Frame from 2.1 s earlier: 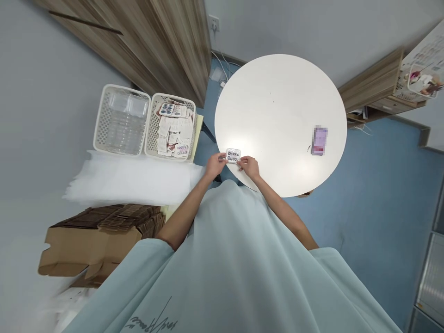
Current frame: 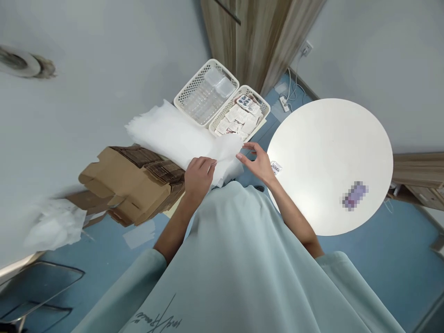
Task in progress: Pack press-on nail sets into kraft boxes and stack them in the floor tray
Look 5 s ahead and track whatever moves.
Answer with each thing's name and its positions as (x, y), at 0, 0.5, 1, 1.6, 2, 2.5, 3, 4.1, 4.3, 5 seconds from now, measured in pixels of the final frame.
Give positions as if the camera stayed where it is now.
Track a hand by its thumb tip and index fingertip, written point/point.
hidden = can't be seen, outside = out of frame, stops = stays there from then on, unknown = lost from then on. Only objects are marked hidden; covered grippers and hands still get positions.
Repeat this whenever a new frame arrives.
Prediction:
small clear press-on nail case: (275, 168) hidden hidden (282, 171) (282, 173) (300, 185) (300, 187) (298, 185) (297, 185) hidden
white foam wrap sheet: (223, 155) (313, 160) (335, 177) (322, 179) (318, 178) (319, 182) (331, 185) (313, 171) (312, 171) (313, 177)
left hand: (214, 163)/(218, 163) (283, 175)/(285, 178) (302, 176)/(296, 168) (277, 174)/(281, 164) (273, 176)/(281, 165) (287, 186)/(298, 181) (290, 186)/(297, 179) (285, 179)/(284, 180) (285, 179)/(284, 179) (284, 192)/(295, 188)
right hand: (237, 154)/(242, 145) (312, 176)/(316, 167) (330, 193)/(320, 194) (318, 191)/(312, 195) (313, 196)/(312, 196) (309, 203)/(307, 204) (311, 197)/(308, 198) (299, 189)/(299, 188) (296, 187)/(296, 187) (297, 187)/(294, 191)

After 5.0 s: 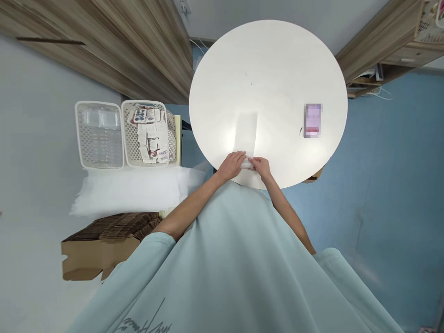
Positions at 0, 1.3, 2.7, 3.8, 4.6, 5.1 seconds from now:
white foam wrap sheet: (246, 139) (243, 135) (241, 142) (234, 151) (219, 155) (217, 156)
left hand: (241, 168)/(249, 157) (237, 149)/(231, 138) (234, 150)/(234, 154) (223, 155)/(224, 154) (215, 159)/(209, 156) (202, 174)/(199, 170)
right hand: (248, 156)/(251, 161) (250, 149)/(252, 147) (249, 150)/(249, 149) (236, 159)/(240, 148) (223, 169)/(223, 159) (213, 186)/(212, 177)

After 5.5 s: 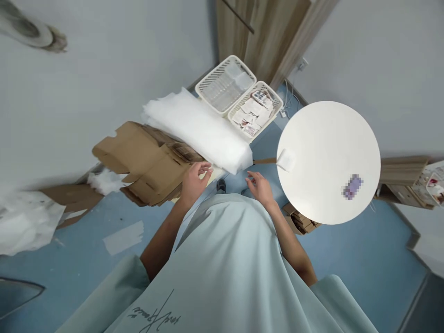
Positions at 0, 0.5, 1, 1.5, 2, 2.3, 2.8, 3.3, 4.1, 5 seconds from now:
kraft cardboard mailer box: (142, 162) (137, 161) (138, 162) (124, 165) (239, 117) (328, 148) (326, 173) (318, 176) stops
left hand: (212, 170)/(210, 166) (179, 183)/(179, 177) (177, 178)/(181, 178) (132, 166)/(139, 156) (242, 156)/(265, 143) (315, 173)/(332, 174) (313, 189)/(318, 191) (297, 186)/(300, 183) (296, 179)/(300, 179) (300, 174)/(299, 172)
right hand: (246, 179)/(245, 173) (206, 178)/(203, 171) (190, 188)/(188, 181) (187, 189)/(182, 182) (297, 152)/(286, 150) (352, 174)/(348, 171) (338, 194)/(333, 196) (330, 196)/(328, 195) (309, 192)/(325, 176) (311, 191)/(321, 180)

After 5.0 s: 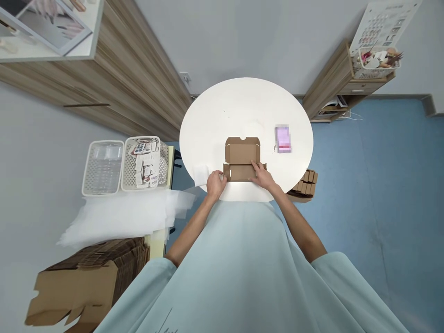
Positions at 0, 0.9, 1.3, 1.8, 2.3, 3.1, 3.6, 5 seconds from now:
white foam wrap sheet: (201, 175) (201, 175) (201, 175) (201, 175) (201, 175) (203, 175) (237, 174) (241, 175)
left hand: (224, 176)/(224, 174) (229, 176)/(230, 178) (229, 176)/(229, 177) (229, 176)/(230, 177) (231, 176)/(230, 178) (205, 176)/(196, 173) (234, 175)/(225, 174) (233, 170)/(232, 164)
right hand: (250, 178)/(251, 161) (258, 172)/(260, 163) (265, 174)/(264, 176) (256, 173)/(256, 176) (258, 174)/(258, 176) (258, 178)/(260, 185) (244, 177)/(245, 172) (251, 165)/(251, 167)

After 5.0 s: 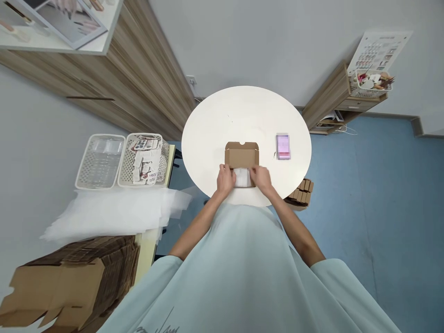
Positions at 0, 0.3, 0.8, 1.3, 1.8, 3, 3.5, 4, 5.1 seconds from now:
kraft cardboard mailer box: (242, 164) (242, 164) (242, 165) (241, 173) (242, 177) (243, 184) (245, 187) (244, 186) (295, 231)
left hand: (233, 173)/(232, 166) (232, 160)/(223, 149) (231, 161)/(227, 150) (230, 182)/(227, 168) (229, 187)/(233, 181) (228, 184)/(228, 180) (230, 189)/(230, 184) (233, 188)/(230, 184) (280, 236)/(278, 230)
right hand: (251, 169)/(251, 172) (256, 157)/(260, 150) (255, 161)/(258, 151) (256, 184)/(255, 172) (255, 190)/(253, 184) (258, 183)/(256, 185) (259, 187)/(258, 188) (258, 186)/(257, 180) (314, 240)/(310, 234)

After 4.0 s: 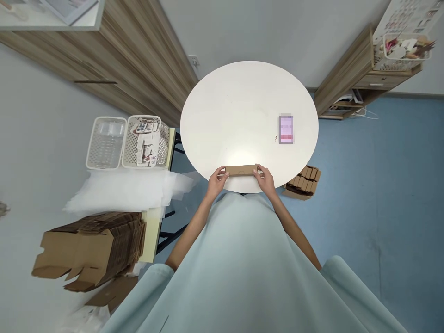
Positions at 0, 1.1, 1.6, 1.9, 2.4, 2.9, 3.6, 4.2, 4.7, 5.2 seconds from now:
kraft cardboard mailer box: (241, 170) (292, 217) (329, 190) (327, 177) (307, 169) (303, 167) (309, 167) (309, 167) hidden hidden
left hand: (229, 172)/(227, 167) (276, 221)/(275, 216) (316, 194)/(314, 190) (315, 181)/(314, 177) (297, 171)/(297, 169) (294, 169)/(294, 168) (331, 182)/(331, 182) (325, 176)/(323, 173) (254, 199)/(255, 192) (201, 198)/(206, 191)
right hand: (255, 170)/(255, 165) (310, 227)/(308, 221) (343, 199)/(338, 198) (339, 184)/(335, 183) (315, 174)/(313, 174) (310, 173)/(308, 173) (344, 178)/(336, 181) (343, 171)/(333, 172) (283, 190)/(280, 189) (220, 186)/(225, 186)

